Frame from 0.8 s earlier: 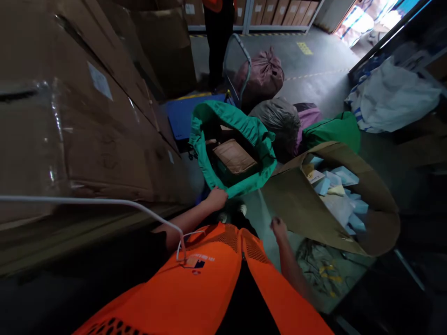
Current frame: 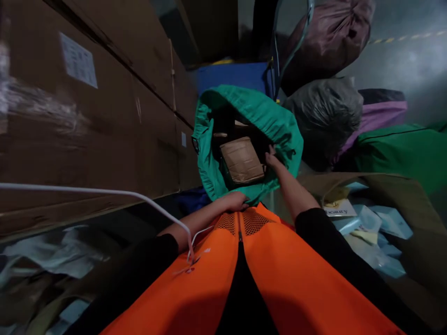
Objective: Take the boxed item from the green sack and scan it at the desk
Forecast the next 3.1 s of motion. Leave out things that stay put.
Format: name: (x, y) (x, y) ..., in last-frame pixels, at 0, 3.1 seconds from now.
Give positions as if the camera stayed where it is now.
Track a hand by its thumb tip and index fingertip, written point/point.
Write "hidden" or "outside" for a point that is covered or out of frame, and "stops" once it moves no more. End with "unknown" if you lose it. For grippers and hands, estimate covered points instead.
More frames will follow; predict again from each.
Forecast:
green sack: (246, 144) (244, 133)
taped brown cardboard parcel: (242, 160) (258, 149)
left hand: (247, 207)/(246, 206) (243, 165)/(245, 168)
right hand: (264, 151)/(269, 145) (282, 149)/(295, 158)

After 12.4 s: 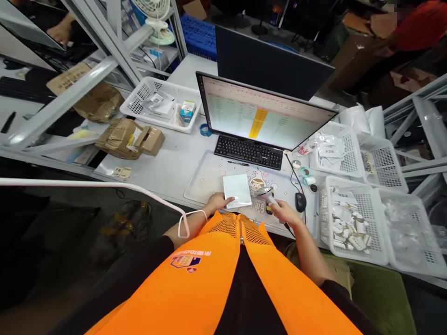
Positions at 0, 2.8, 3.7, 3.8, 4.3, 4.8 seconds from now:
gray barcode scanner: (268, 197) (277, 191) stops
right hand: (270, 204)/(271, 208) (298, 197)/(301, 190) stops

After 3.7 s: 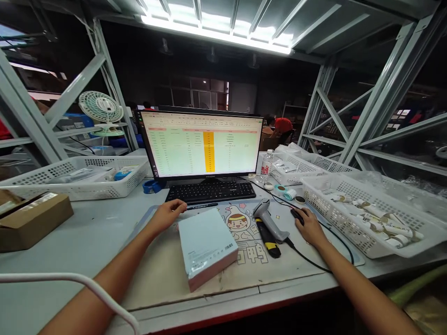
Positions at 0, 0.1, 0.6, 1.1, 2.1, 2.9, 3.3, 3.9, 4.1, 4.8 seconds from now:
left hand: (189, 204)/(186, 210) (190, 207)/(189, 213) (192, 216)/(194, 222) (192, 216)/(194, 223) (194, 218)/(198, 225) (177, 203)/(173, 198) (184, 199)/(180, 192) (192, 200)/(187, 193) stops
right hand: (297, 217)/(295, 209) (297, 218)/(295, 209) (297, 218)/(296, 211) (297, 218)/(296, 211) (296, 221)/(294, 211) (214, 192)/(214, 186) (205, 200)/(207, 192) (198, 197)/(201, 191) (195, 197)/(194, 191) (213, 193)/(214, 189)

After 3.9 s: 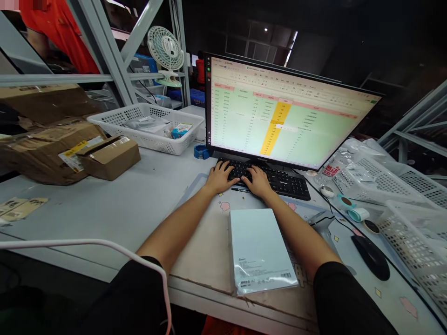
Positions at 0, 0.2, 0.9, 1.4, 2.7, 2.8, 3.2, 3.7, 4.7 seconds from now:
black computer mouse: (371, 257) (371, 257) (371, 257) (367, 254) (364, 252) (364, 253) (363, 253) (365, 251) (364, 249)
left hand: (238, 178)/(233, 168) (237, 178)/(233, 167) (236, 177)/(232, 167) (236, 177)/(232, 166) (233, 179)/(230, 168) (234, 180)/(230, 168) (238, 183)/(231, 169) (240, 183)/(236, 173) (229, 185)/(224, 169)
right hand: (243, 177)/(247, 170) (240, 176)/(240, 168) (264, 181)/(265, 175) (362, 254)/(364, 238) (360, 255)/(358, 238) (359, 255)/(357, 238) (359, 256)/(357, 239) (361, 253)/(360, 237) (360, 251)/(358, 234)

